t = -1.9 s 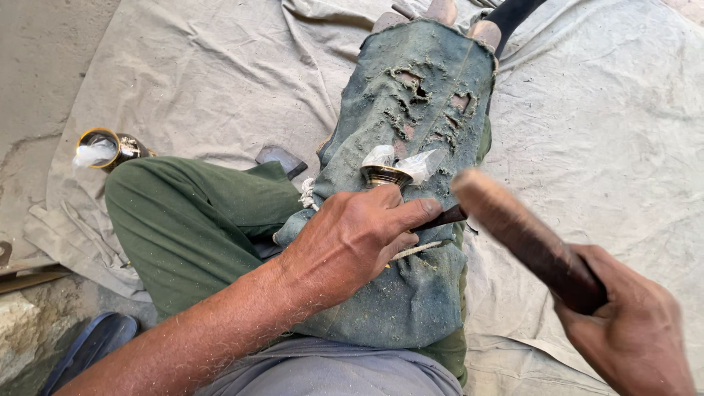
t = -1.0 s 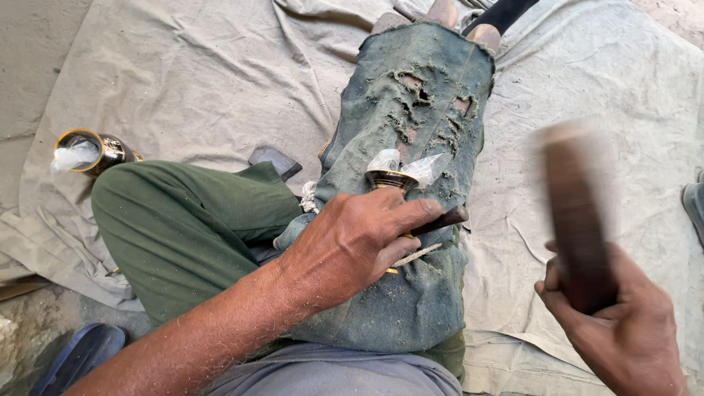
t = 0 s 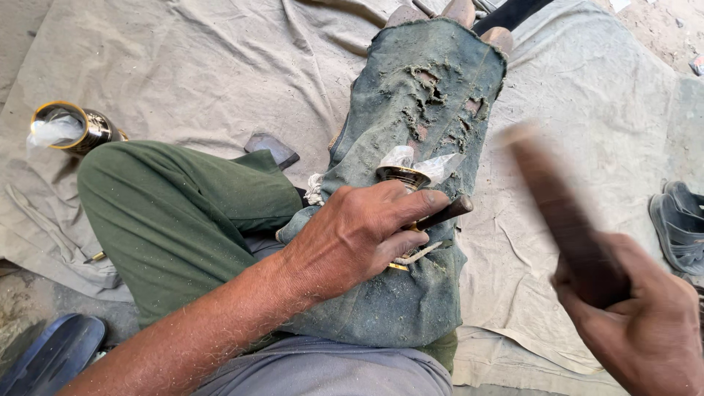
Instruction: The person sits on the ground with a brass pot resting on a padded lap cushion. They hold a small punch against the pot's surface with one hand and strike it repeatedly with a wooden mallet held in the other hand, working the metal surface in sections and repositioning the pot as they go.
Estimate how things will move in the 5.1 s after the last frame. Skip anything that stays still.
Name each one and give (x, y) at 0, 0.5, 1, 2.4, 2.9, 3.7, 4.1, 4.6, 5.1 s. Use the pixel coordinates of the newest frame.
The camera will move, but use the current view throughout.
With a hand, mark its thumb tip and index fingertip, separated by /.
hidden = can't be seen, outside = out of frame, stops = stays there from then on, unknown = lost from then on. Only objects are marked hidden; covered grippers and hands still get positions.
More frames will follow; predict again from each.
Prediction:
wooden mallet: (565, 220) (644, 182) (552, 228) outside (499, 234) (630, 239) (563, 236) (656, 186) (672, 190)
small metal punch: (440, 216) (440, 217) (436, 217) (423, 209) (386, 192) (438, 214) (436, 210) stops
engraved black and brass pot: (403, 185) (403, 185) (403, 185) (403, 185) (397, 220) stops
left hand: (425, 246)/(446, 199) (424, 247)/(443, 199) (425, 245)/(443, 196) (416, 240)/(423, 194) (376, 221)/(388, 180) (424, 243)/(450, 196) (422, 240)/(440, 196) stops
right hand: (565, 275)/(578, 248) (582, 261)/(587, 239) (598, 275)/(600, 241) (639, 269)/(653, 226) (444, 290)/(453, 253) (560, 297)/(573, 280) (589, 280)/(597, 260) (594, 270)/(611, 235) (643, 293)/(637, 241)

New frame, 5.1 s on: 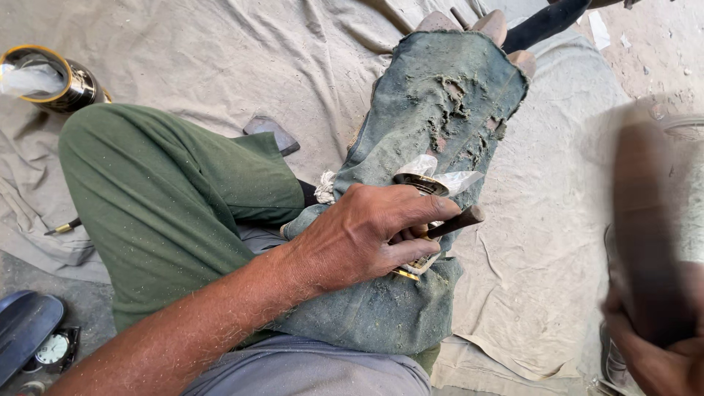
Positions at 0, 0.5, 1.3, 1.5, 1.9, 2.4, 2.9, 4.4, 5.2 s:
wooden mallet: (649, 231) (578, 252) (630, 225) (643, 202) (661, 202) (570, 212) (453, 261) (440, 274) (550, 340)
small metal punch: (451, 225) (451, 223) (443, 222) (444, 222) (437, 218) (418, 211) (352, 237) (415, 272) (473, 238)
left hand: (437, 254)/(461, 209) (437, 252)/(459, 204) (431, 250)/(450, 204) (431, 251)/(451, 203) (426, 250)/(445, 201) (412, 237)/(415, 199) (371, 273)/(366, 246) (416, 294)/(428, 274) (452, 241)/(487, 230)
right hand: (611, 319)/(612, 272) (614, 305)/(628, 272) (616, 298)/(632, 267) (617, 295)/(630, 267) (636, 287)/(656, 256) (648, 273)/(655, 233) (431, 281)/(434, 267) (429, 275)/(424, 272) (467, 333)/(492, 327)

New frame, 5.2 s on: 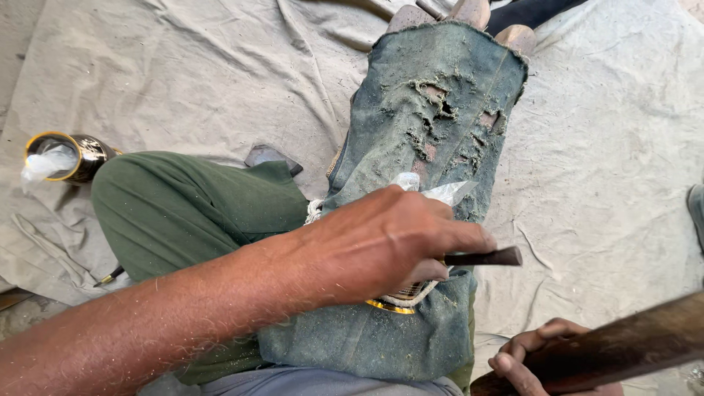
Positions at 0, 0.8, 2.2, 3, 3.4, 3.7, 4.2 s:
wooden mallet: (611, 352) (615, 210) (595, 189) (691, 375) outside outside (623, 387)
small metal punch: (475, 259) (443, 226) (439, 219) (506, 302) (502, 339) (498, 325) (510, 301)
left hand: (451, 265)/(490, 247) (440, 261)/(447, 207) (437, 255)/(434, 207) (504, 288)/(500, 293) (498, 325)/(476, 319) (500, 318)/(480, 317) (487, 308)/(491, 310)
right hand: (507, 346)/(537, 337) (627, 303)/(651, 290) (636, 259)/(667, 226) (542, 362)/(570, 365) (529, 368)/(551, 381) (538, 373)/(554, 380) (521, 362)/(538, 368)

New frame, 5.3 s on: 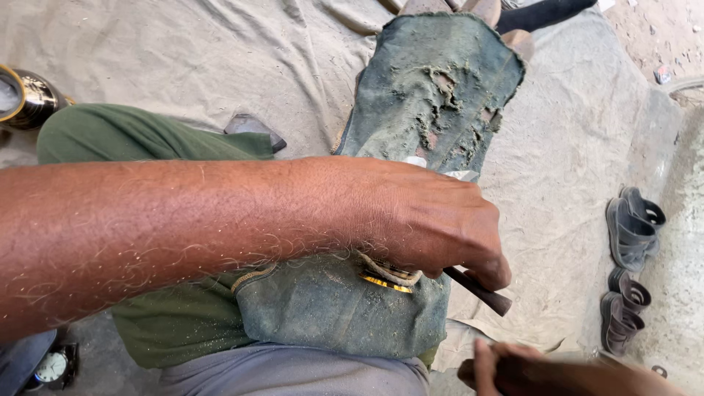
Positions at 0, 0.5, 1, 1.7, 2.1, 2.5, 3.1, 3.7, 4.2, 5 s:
wooden mallet: (572, 379) (631, 277) (555, 167) (571, 68) (697, 146) (570, 302) (568, 339) (591, 312) (567, 137) (644, 281)
small metal punch: (473, 288) (464, 237) (411, 199) (387, 204) (436, 183) (484, 238) (483, 268) (475, 234) (437, 192) (414, 191)
left hand: (480, 285)/(486, 294) (440, 260)/(478, 235) (417, 234)/(413, 186) (408, 233)/(391, 201) (438, 221)/(441, 183) (451, 250)/(493, 232) (483, 264)/(481, 274) (456, 247)/(490, 229) (428, 231)/(436, 180) (425, 222)/(410, 188)
right hand: (484, 341)/(502, 346) (557, 327)/(584, 314) (610, 224)/(628, 230) (574, 210)/(568, 136) (593, 236)/(615, 182) (478, 324)/(504, 303) (473, 327)/(492, 328) (519, 303)/(543, 288) (574, 229)/(589, 224) (599, 216)/(620, 227)

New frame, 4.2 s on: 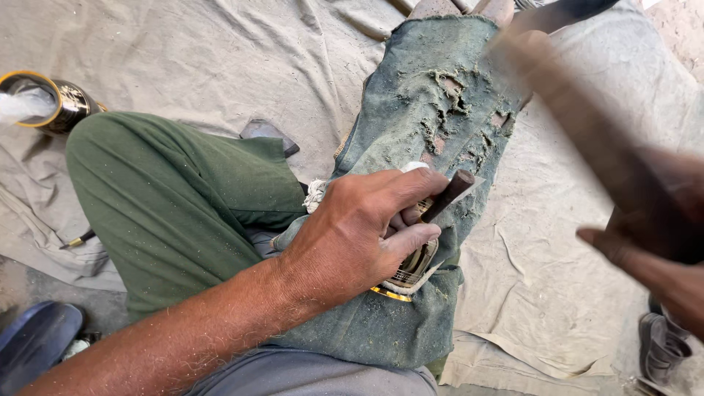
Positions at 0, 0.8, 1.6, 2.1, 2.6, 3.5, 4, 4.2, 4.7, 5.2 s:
wooden mallet: (600, 143) (686, 302) (541, 174) (633, 152) (559, 260) (526, 344) (561, 328) (627, 334) (659, 157) (581, 213)
small metal punch: (444, 199) (419, 197) (440, 197) (457, 201) (485, 233) (486, 304) (487, 239) (423, 214) (404, 210) (423, 212)
left hand: (433, 238)/(443, 187) (430, 230)/(415, 194) (439, 229)/(431, 192) (446, 235)/(449, 193) (457, 239)/(480, 224) (467, 291)/(479, 302) (472, 262)/(516, 233) (434, 249)/(426, 208) (421, 239)/(395, 218) (407, 242)/(416, 198)
right hand: (606, 241)/(624, 237) (633, 228)/(659, 241) (612, 205)/(604, 151) (607, 232)/(620, 190) (546, 315)/(564, 296) (485, 339)/(502, 346) (487, 329)/(521, 313) (548, 330)/(601, 297) (614, 254)/(657, 181) (609, 292)/(649, 220)

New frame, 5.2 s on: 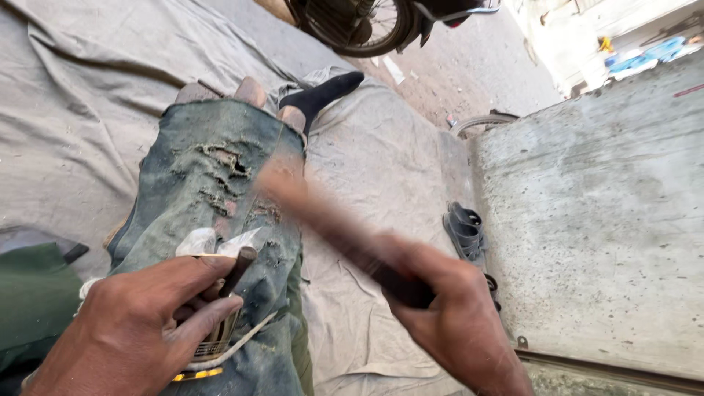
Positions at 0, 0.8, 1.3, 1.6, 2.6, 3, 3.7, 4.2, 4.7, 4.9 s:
wooden mallet: (347, 236) (459, 229) (421, 347) (377, 357) (376, 376) (412, 350) (326, 164) (339, 194) (452, 282) (438, 265)
small metal punch: (235, 275) (233, 287) (275, 306) (285, 330) (283, 362) (243, 274) (154, 260) (191, 251) (230, 247) (271, 272)
left hand: (225, 311)/(225, 264) (232, 317)/(244, 273) (251, 325)/(275, 299) (263, 331)/(276, 331) (283, 350)/(269, 354) (239, 300)/(272, 272) (187, 277)/(155, 272) (206, 281)/(185, 244) (229, 283)/(230, 229) (257, 302)/(288, 261)
right hand: (382, 290)/(384, 229) (392, 297)/(415, 264) (385, 353)/(411, 320) (339, 377)/(361, 363) (347, 376)/(358, 373) (342, 354)/(363, 345) (369, 220)/(356, 161) (381, 211)/(360, 166) (412, 271)/(429, 247) (394, 341)/(415, 324)

